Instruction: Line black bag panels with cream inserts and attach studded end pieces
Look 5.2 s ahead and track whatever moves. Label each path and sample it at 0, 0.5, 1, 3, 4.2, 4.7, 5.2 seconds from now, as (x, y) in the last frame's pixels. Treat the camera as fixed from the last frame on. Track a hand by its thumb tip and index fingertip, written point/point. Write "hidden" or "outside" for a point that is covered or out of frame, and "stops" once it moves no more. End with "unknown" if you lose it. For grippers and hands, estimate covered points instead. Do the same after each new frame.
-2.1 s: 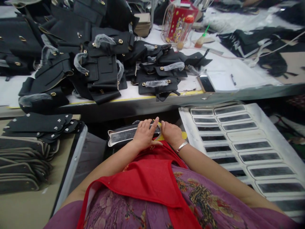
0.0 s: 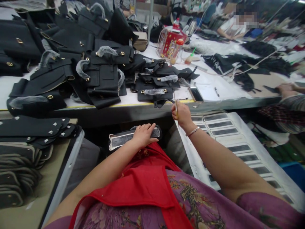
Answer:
yellow plastic scraper tool: (176, 113) (171, 119) (143, 115) (119, 124) (142, 127) (132, 153) (115, 157)
left hand: (158, 139)/(155, 124) (158, 139)/(156, 126) (137, 138)/(136, 128) unknown
right hand: (178, 100)/(170, 111) (173, 104)/(166, 114) (132, 106)/(137, 118) (105, 135)/(113, 134) (132, 123)/(140, 127) (127, 150)/(130, 152) (112, 153)/(110, 159)

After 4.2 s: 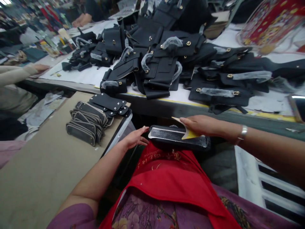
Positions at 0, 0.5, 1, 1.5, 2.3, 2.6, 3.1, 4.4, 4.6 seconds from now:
black handbag with cream-edged base: (178, 137) (178, 135) (175, 135) (176, 132) (179, 135) (179, 135) (182, 136) (165, 135) (165, 134)
yellow plastic scraper tool: (188, 131) (169, 152) (152, 148) (151, 144) (155, 147) (150, 149) (150, 149) (148, 106) (147, 106)
left hand: (146, 126)/(151, 127) (143, 121)/(155, 122) (136, 124)/(151, 123) (144, 121)/(153, 121) (151, 122)/(155, 125) (158, 125)/(158, 123) (163, 124)/(159, 125) (150, 128)/(152, 123) (149, 126)/(152, 122)
right hand: (179, 123)/(185, 129) (165, 147)/(166, 150) (149, 142)/(146, 147) (149, 138)/(146, 142) (153, 141)/(150, 142) (150, 142)/(146, 143) (150, 142)/(149, 141) (140, 107)/(139, 107) (140, 106)/(138, 108)

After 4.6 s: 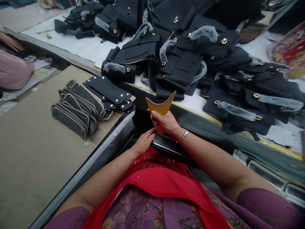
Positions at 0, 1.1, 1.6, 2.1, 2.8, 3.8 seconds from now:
black handbag with cream-edged base: (172, 147) (170, 147) (180, 151) (181, 151) (178, 150) (180, 151)
yellow plastic scraper tool: (161, 111) (157, 109) (190, 108) (187, 103) (195, 103) (195, 103)
left hand: (155, 134)/(158, 128) (157, 137)/(159, 133) (166, 154)/(167, 134) (170, 158)/(172, 136) (214, 182)/(219, 155) (217, 181)/(211, 154)
right hand: (152, 112)/(149, 111) (155, 115)/(152, 113) (188, 108)/(197, 103) (188, 103)/(196, 99) (226, 166)/(214, 155) (217, 191)/(220, 162)

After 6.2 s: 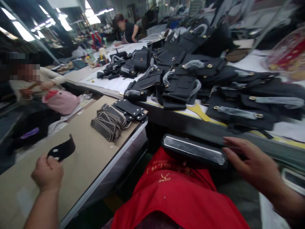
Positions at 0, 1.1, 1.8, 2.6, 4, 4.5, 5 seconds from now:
black studded oblong panel: (62, 150) (187, 152) (185, 151) (187, 152) (194, 154) stops
left hand: (61, 155)/(59, 145) (171, 139)/(166, 141) (177, 140)/(172, 134) (224, 171)/(226, 154) (169, 136)/(166, 141) stops
right hand: (221, 154)/(218, 139) (229, 157)/(233, 167) (227, 158)/(233, 167) (230, 158)/(234, 167) (220, 156)/(231, 167) stops

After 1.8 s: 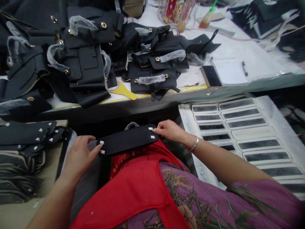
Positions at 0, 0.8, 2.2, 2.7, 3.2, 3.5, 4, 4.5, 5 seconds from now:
left hand: (105, 142)/(99, 138) (155, 142)/(152, 126) (95, 145)/(95, 151) (95, 144)/(96, 150) (95, 144)/(93, 151) (97, 147)/(92, 152) (153, 145)/(149, 124) (154, 144)/(150, 127) (108, 138)/(102, 130)
right hand: (153, 130)/(159, 134) (155, 129)/(160, 134) (148, 131)/(159, 135) (147, 130)/(159, 135) (149, 131)/(159, 135) (148, 131)/(157, 136) (152, 130)/(159, 135) (154, 131)/(161, 135) (139, 139)/(137, 121)

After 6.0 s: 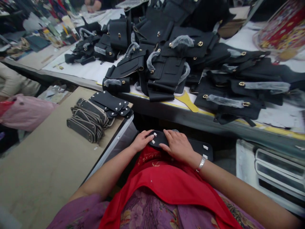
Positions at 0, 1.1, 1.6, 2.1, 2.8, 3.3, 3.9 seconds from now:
black handbag with cream-edged base: (179, 135) (173, 132) (175, 136) (175, 136) (175, 136) (176, 137) (178, 139)
black studded oblong panel: (180, 144) (171, 141) (175, 144) (181, 145) (182, 145) (180, 145) (179, 149)
left hand: (153, 135)/(155, 131) (145, 129)/(145, 133) (154, 138)/(146, 142) (159, 141)/(148, 143) (159, 139)/(150, 143) (157, 137)/(155, 130) (153, 140)/(153, 132)
right hand: (160, 144)/(164, 130) (182, 134)/(182, 128) (218, 147)/(204, 147) (214, 156)/(217, 160) (212, 152)/(217, 159) (212, 149)/(208, 143) (208, 156)/(206, 145)

